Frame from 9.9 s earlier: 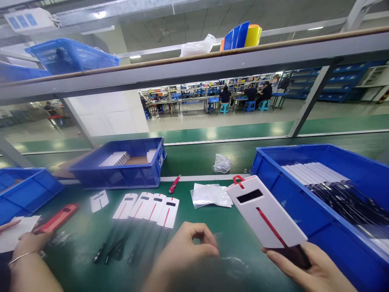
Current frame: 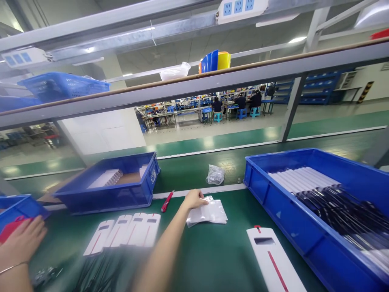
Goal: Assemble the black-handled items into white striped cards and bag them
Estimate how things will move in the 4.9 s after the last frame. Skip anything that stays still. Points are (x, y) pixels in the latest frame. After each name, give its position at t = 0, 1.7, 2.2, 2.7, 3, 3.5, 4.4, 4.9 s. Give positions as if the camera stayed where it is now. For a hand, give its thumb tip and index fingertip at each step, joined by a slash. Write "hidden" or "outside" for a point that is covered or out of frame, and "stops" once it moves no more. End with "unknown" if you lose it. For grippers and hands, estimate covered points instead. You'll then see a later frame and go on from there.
white red-striped card with black-handled item: hidden hidden (219, 218) (218, 228) (222, 225) (220, 225) (222, 227) (219, 229)
clear plastic bag: (205, 209) (197, 213) (197, 244) (199, 249) (204, 263) (205, 277) (208, 267) (208, 268)
left hand: (207, 199)/(204, 196) (188, 195)/(189, 200) (202, 275)/(199, 280) (204, 262)/(201, 273) (202, 261)/(200, 273) (203, 267)/(203, 280) (203, 256)/(202, 270) (205, 257)/(204, 275)

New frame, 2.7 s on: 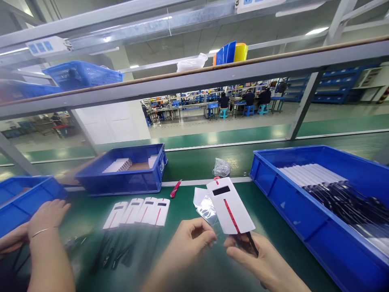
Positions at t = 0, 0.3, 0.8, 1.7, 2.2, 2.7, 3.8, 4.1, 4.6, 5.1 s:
white red-striped card with black-handled item: (230, 208) (234, 206) (232, 206) (234, 208) (231, 209) (228, 208) (224, 207) (222, 213) (226, 206) (223, 208)
clear plastic bag: (213, 223) (217, 235) (218, 245) (220, 238) (221, 238) (220, 238) (215, 231) (224, 245) stops
left hand: (218, 232)/(215, 242) (216, 233)/(213, 242) (217, 238)/(216, 248) (217, 228)/(215, 240) (219, 230)/(217, 243) (218, 231)/(218, 241) (238, 248)/(238, 259) (213, 230)/(213, 227) (215, 243)/(213, 250) (220, 245)/(217, 252)
right hand: (226, 243)/(231, 250) (227, 238)/(235, 252) (226, 237)/(226, 243) (228, 241)/(235, 254) (228, 238)/(230, 245) (224, 243)/(224, 241) (221, 236)/(223, 236) (227, 242)/(232, 246) (228, 242)/(227, 236) (226, 237)/(228, 238)

